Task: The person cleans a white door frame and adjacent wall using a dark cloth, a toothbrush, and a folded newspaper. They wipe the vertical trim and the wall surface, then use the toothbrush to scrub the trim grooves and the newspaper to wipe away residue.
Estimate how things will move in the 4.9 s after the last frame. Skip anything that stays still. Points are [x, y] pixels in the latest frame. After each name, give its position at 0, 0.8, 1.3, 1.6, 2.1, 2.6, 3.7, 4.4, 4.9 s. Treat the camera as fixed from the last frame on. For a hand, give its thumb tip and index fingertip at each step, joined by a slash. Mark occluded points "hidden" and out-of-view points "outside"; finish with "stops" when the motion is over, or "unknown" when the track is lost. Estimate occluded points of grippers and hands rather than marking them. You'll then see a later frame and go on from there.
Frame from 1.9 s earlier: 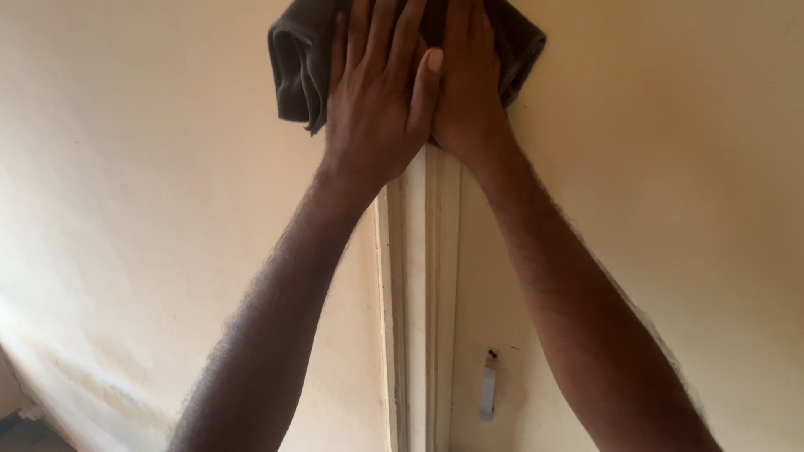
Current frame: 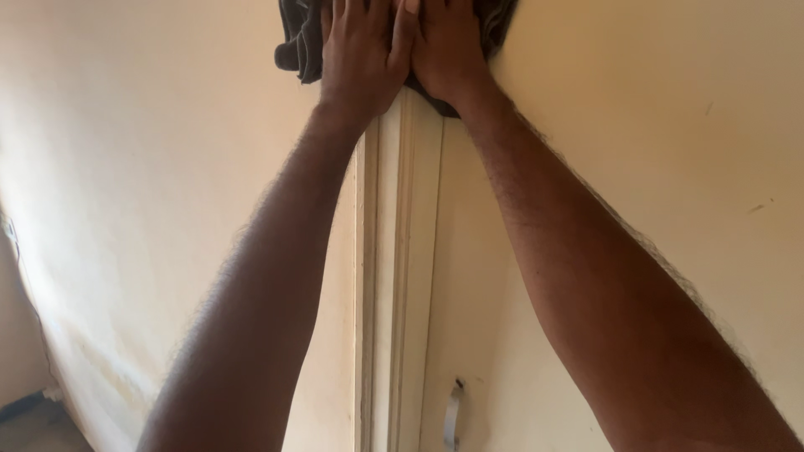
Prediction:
dark cloth: [396, 35] [388, 174] [344, 337] outside outside outside outside outside outside
right hand: [398, 8]/outside [393, 185]/[426, 136] [368, 334]/[402, 296] outside/[367, 426] outside outside outside outside outside

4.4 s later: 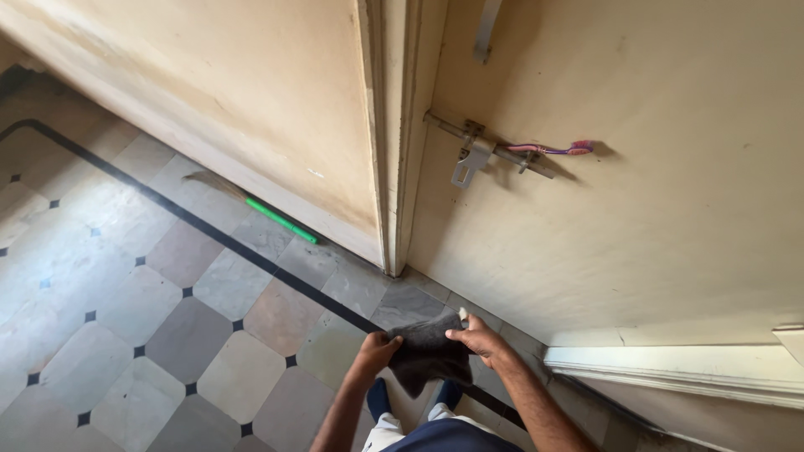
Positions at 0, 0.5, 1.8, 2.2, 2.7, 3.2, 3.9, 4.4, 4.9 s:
dark cloth: [430, 352] [431, 318] [444, 339] [423, 288] [390, 311] stops
pink and purple toothbrush: [549, 149] [549, 149] [549, 149] [549, 149] [549, 149] [549, 149] [519, 110] outside outside
left hand: [405, 334]/[399, 334] [414, 330]/[407, 312] [438, 336]/[439, 318] [414, 307]/[407, 262] [402, 279]/[402, 256] [449, 172]/[450, 154] [502, 122]/[505, 112] outside [422, 41]/[419, 19]
right hand: [446, 330]/[462, 310] [455, 327]/[455, 313] [484, 343]/[480, 324] [454, 316]/[450, 288] [457, 235]/[458, 228] [510, 175]/[515, 171] [518, 103]/[523, 98] [627, 39]/outside outside

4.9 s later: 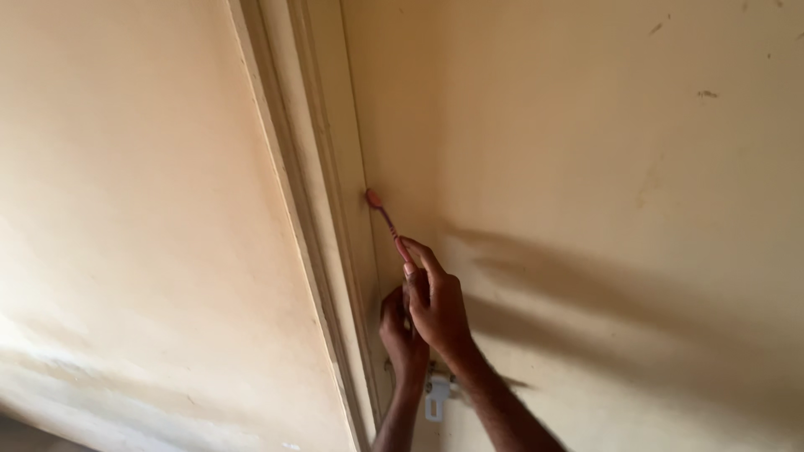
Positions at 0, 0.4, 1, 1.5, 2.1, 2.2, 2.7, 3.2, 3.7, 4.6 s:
pink and purple toothbrush: [394, 236] [363, 235] [369, 235] [390, 262] [419, 324] [432, 339] outside outside outside outside
left hand: [414, 302]/[408, 288] [333, 283]/[319, 262] [306, 264]/[299, 237] [311, 281]/[304, 254] [368, 328]/[358, 305] [387, 346]/[369, 324] [568, 446]/[552, 418] outside outside unknown
right hand: [411, 271]/[405, 245] [382, 266]/[377, 247] [381, 253]/[378, 249] [403, 274]/[397, 270] [435, 331]/[435, 326] [448, 349]/[448, 344] outside outside outside unknown

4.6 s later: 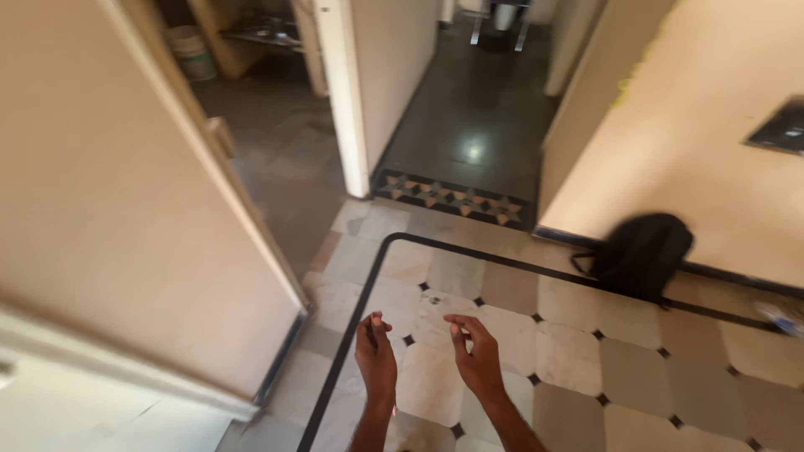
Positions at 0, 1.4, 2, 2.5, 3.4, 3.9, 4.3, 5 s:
pink and purple toothbrush: [382, 339] [682, 375] [660, 384] [629, 361] [371, 342] [176, 426] outside outside
folded newspaper: hidden hidden hidden outside [376, 291] [168, 364] outside outside
left hand: [378, 317]/[382, 312] [696, 370]/[690, 370] [675, 376]/[669, 377] [643, 357]/[635, 356] [364, 300]/[365, 288] [122, 392]/[159, 379] outside outside
right hand: [453, 322]/[448, 315] outside outside [742, 439]/[748, 437] [394, 287]/[391, 264] [175, 354]/[154, 355] outside outside

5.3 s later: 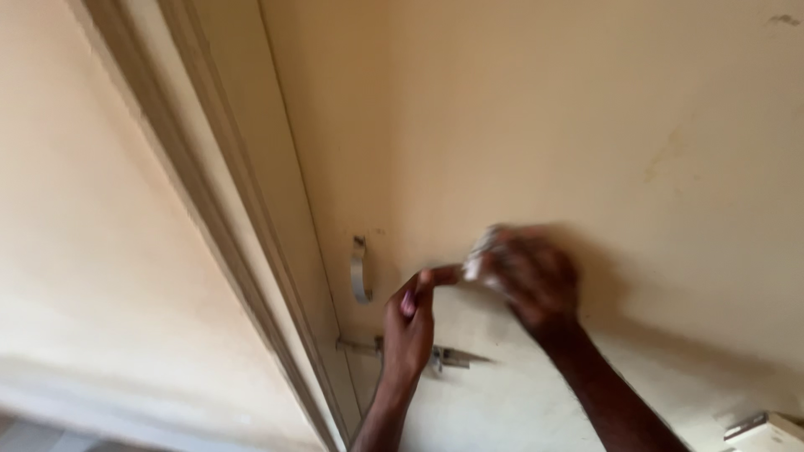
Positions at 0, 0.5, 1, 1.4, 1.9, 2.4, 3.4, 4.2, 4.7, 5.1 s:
pink and purple toothbrush: [410, 309] [400, 313] [429, 321] [422, 325] [415, 324] [400, 330] [465, 315] [420, 265] [399, 275] [388, 295]
folded newspaper: [492, 257] [515, 247] [519, 254] [556, 220] outside [796, 86] [584, 127] [582, 126] [574, 134] [566, 142]
left hand: [427, 274]/[446, 272] [419, 282]/[436, 281] [444, 293]/[455, 289] [441, 296]/[450, 294] [435, 296]/[447, 289] [393, 311]/[392, 295] [502, 338]/[545, 332] [412, 269]/[409, 256] [392, 295]/[391, 276] [388, 309]/[386, 283]
right hand: [506, 273]/[494, 254] [531, 271]/[541, 242] [555, 254]/[545, 236] [572, 236]/[553, 216] [628, 134]/[629, 101] [682, 136]/[664, 107] [610, 147]/[586, 100] [608, 151]/[582, 103] [598, 158]/[573, 111] [585, 164]/[565, 122]

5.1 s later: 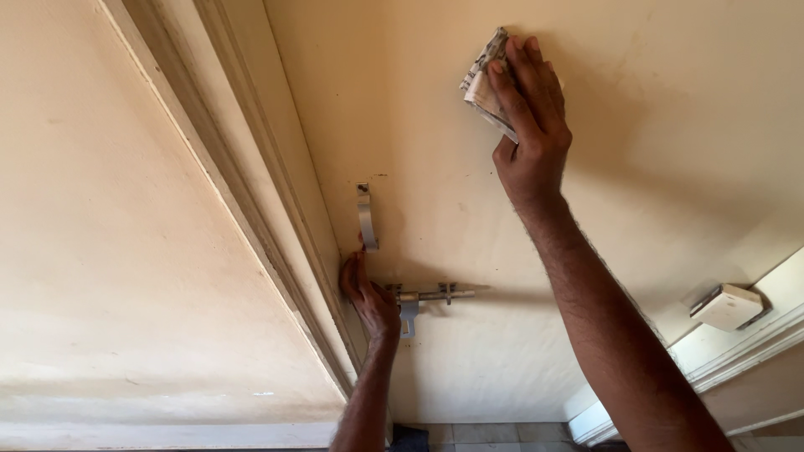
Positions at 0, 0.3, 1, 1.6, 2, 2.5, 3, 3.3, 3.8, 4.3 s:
pink and purple toothbrush: [363, 266] [367, 267] [378, 282] stops
folded newspaper: [496, 84] [494, 87] [420, 275] [431, 277] [465, 258] [481, 230] [474, 226] [502, 189] [490, 254] [504, 278]
left hand: [366, 280]/[359, 255] [371, 281]/[365, 268] [379, 296]/[365, 285] [406, 306]/[398, 291] [422, 304]/[418, 291] [437, 302]/[433, 285] [446, 301]/[441, 282] [452, 297]/[445, 279] [477, 274]/[470, 269] [494, 282]/[490, 286]
right hand: [515, 103]/[491, 64] [516, 103]/[492, 65] [435, 287]/[417, 265] [456, 272]/[440, 264] [493, 263]/[481, 253] [504, 240]/[499, 235] [485, 238]/[494, 229] [517, 213]/[513, 195] [499, 264]/[503, 243] [522, 268]/[516, 270]

